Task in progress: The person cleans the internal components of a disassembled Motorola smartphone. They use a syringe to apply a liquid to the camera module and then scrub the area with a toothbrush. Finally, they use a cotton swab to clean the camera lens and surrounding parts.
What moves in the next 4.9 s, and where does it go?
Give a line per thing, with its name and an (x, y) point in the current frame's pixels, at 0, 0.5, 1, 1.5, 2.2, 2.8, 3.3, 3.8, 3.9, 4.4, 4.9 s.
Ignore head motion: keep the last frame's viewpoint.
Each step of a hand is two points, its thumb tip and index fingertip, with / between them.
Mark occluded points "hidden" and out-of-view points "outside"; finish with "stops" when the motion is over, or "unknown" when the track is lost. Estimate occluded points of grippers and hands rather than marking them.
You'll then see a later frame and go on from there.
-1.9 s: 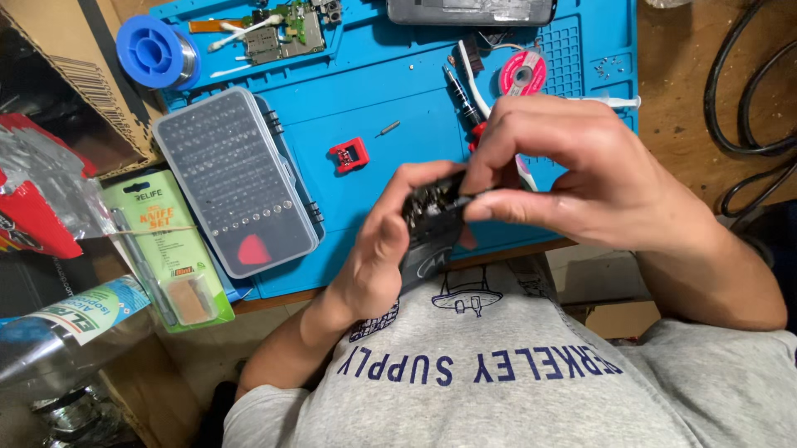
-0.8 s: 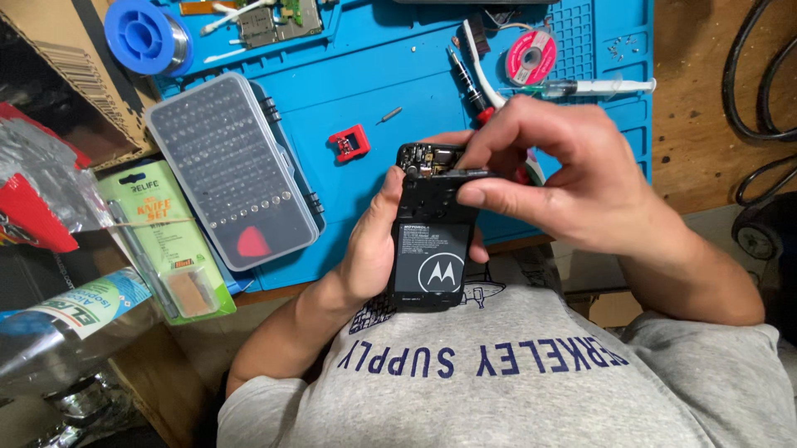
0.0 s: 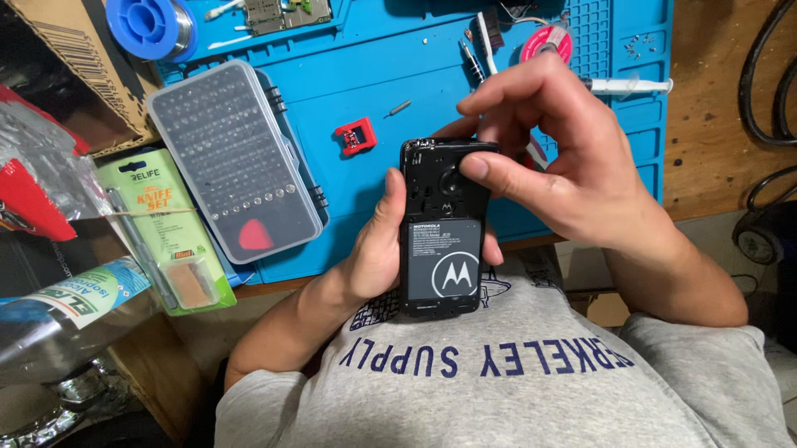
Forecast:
black Motorola smartphone: (442, 229) (442, 230) (445, 226) (444, 225) (457, 222) (457, 224) (447, 230) (444, 223) (445, 221) stops
black plastic camera cover: (446, 182) (450, 180) (460, 185) (464, 195) (493, 259) (496, 260) (455, 189) (453, 174) (453, 174) (458, 173) (460, 173)
left hand: (389, 172)/(492, 198) (385, 175)/(497, 196) (401, 167)/(466, 122) (413, 189)/(478, 138) (431, 278)/(425, 143) (444, 287)/(423, 154) (398, 176)/(472, 136) (402, 154)/(473, 131) (402, 156)/(471, 133) (401, 161)/(471, 139) (396, 159)/(470, 139)
right hand: (468, 163)/(477, 109) (477, 186)/(455, 130) (485, 194)/(479, 148) (484, 209)/(477, 158) (527, 214)/(527, 245) (527, 214)/(533, 243) (478, 169)/(513, 111) (475, 158)/(505, 103) (486, 148)/(505, 97) (489, 140)/(507, 76) (495, 142)/(529, 70)

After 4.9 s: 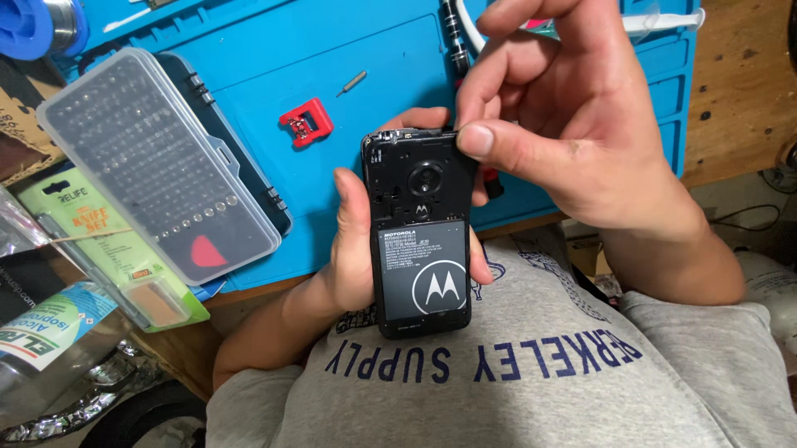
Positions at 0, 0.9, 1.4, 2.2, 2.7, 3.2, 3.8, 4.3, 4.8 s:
black Motorola smartphone: (420, 233) (425, 236) (423, 237) (428, 243) (427, 249) (427, 253) (423, 246) (424, 241) (422, 236)
black plastic camera cover: (421, 179) (440, 191) (444, 197) (430, 193) (433, 200) (432, 207) (426, 199) (420, 190) (421, 180)
left hand: (340, 166)/(441, 119) (366, 185)/(455, 135) (370, 182)/(446, 129) (354, 184)/(453, 118) (347, 199)/(463, 122) (343, 209)/(462, 127) (336, 205)/(447, 108) (344, 208)/(434, 95) (350, 196)/(416, 91)
right hand: (463, 134)/(503, 31) (457, 227)/(465, 123) (450, 222)/(455, 153) (466, 155)/(474, 96) (479, 144)/(486, 91) (494, 145)/(498, 91) (501, 155)/(469, 112) (472, 139)/(446, 132) (449, 206)/(442, 129)

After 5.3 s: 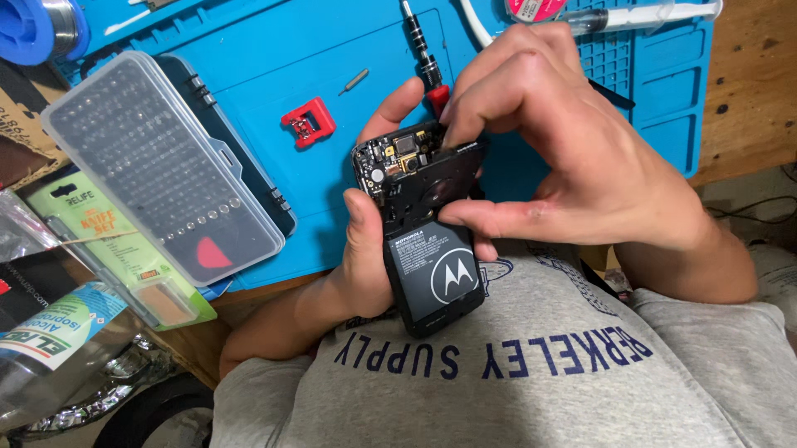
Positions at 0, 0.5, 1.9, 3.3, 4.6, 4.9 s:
black Motorola smartphone: (421, 231) (425, 230) (393, 251) (405, 259) (387, 269) (383, 270)
black plastic camera cover: (433, 185) (449, 198) (457, 305) (530, 254) (467, 144) (466, 152)
left hand: (358, 194)/(415, 91) (363, 195)/(424, 91) (364, 341)/(420, 181) (339, 276)/(452, 157) (288, 238)/(410, 152) (282, 237)/(404, 145)
right hand: (443, 216)/(461, 137) (449, 214)/(455, 180) (494, 288)/(480, 291) (610, 251)/(563, 214) (507, 115)/(471, 88) (508, 131)/(464, 89)

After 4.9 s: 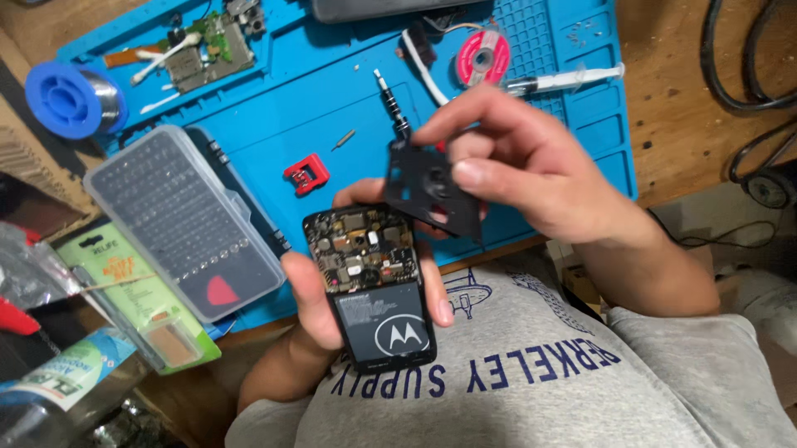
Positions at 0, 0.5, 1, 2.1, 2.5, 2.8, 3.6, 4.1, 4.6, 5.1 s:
black Motorola smartphone: (371, 287) (377, 272) (374, 263) (367, 258) (368, 258) (368, 258) (371, 236) (371, 236) (386, 213) (400, 203)
black plastic camera cover: (432, 188) (483, 94) (556, 102) (463, 293) (461, 302) (455, 308) (497, 201) (481, 216) (473, 207) (495, 189)
left hand: (287, 263)/(384, 186) (286, 246)/(387, 171) (285, 250)/(378, 163) (297, 266)/(363, 170) (296, 259)/(363, 167) (295, 255)/(363, 167) (319, 253)/(330, 152) (343, 255)/(297, 169) (376, 230)/(328, 172) (444, 298)/(435, 217)
right hand: (460, 170)/(427, 141) (509, 131)/(518, 13) (539, 142)/(535, 92) (432, 262)/(414, 261) (423, 260)/(412, 261) (416, 267)/(414, 268) (441, 198)/(425, 188) (441, 206)/(422, 167) (452, 189)/(434, 163) (468, 178)/(455, 143)

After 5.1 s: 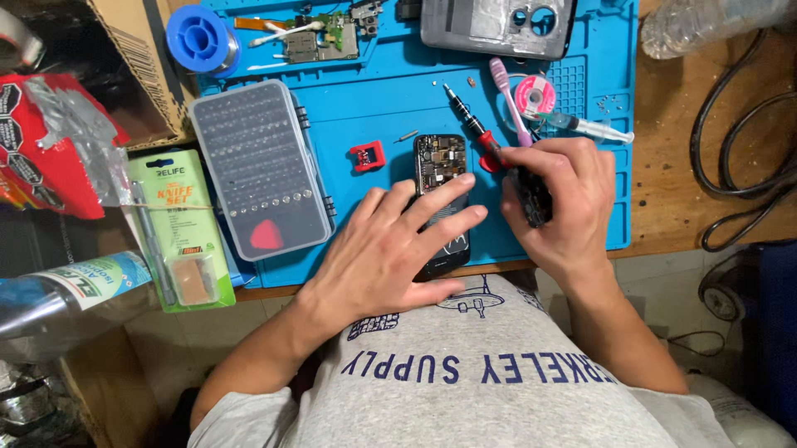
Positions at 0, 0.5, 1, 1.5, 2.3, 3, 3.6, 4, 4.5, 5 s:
black Motorola smartphone: (442, 199) (438, 195) (441, 164) stops
black plastic camera cover: (532, 197) (577, 181) (455, 230) (462, 233) (424, 225) (456, 211) (443, 223) (445, 211) (455, 223) (447, 232)
left hand: (463, 288)/(480, 207) (458, 269)/(460, 232) (489, 295)/(458, 174) (474, 298)/(451, 178) (364, 209)/(461, 166) (411, 227)/(434, 206) (429, 258)/(416, 156) (414, 259)/(406, 159) (413, 240)/(438, 193) (456, 286)/(440, 159)
right hand: (509, 186)/(510, 151) (555, 166)/(581, 168) (487, 236)/(483, 219) (500, 239)/(484, 224) (453, 247)/(465, 257) (478, 234)/(487, 226) (474, 242)/(457, 240) (473, 240)/(466, 237) (468, 266)/(469, 259) (475, 219)/(471, 214)

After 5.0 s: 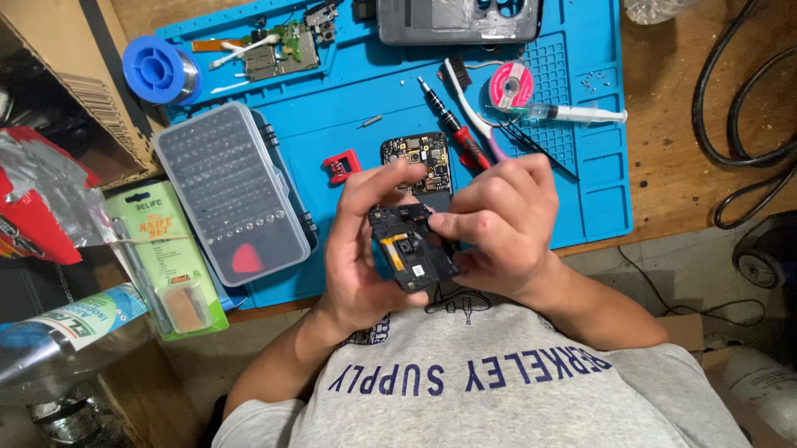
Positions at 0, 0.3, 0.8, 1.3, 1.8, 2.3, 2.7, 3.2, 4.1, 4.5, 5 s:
black plastic camera cover: (413, 246) (414, 220) (399, 210) (383, 235) (389, 211) (400, 218) (401, 221) (404, 222) (398, 224) stops
clear syringe with green tip: (567, 113) (567, 113) (573, 113) (607, 118) (589, 190) (519, 233) (507, 233) (503, 239) (527, 241) (526, 242) (549, 239)
left hand: (422, 306)/(400, 169) (429, 268)/(380, 144) (395, 258)/(385, 146) (324, 233)/(408, 157) (341, 205)/(413, 163) (355, 209)/(430, 178) (354, 213)/(432, 175) (355, 217)/(430, 176) (349, 223)/(423, 178) stops
right hand: (441, 230)/(440, 222) (451, 196)/(444, 203) (558, 126)/(587, 88) (594, 115)/(622, 111) (602, 216)/(616, 174) (535, 240)/(546, 217) (518, 240)/(535, 216) (508, 246)/(523, 231) (538, 245)/(558, 225) (535, 249)/(553, 228) (556, 244)/(575, 227)

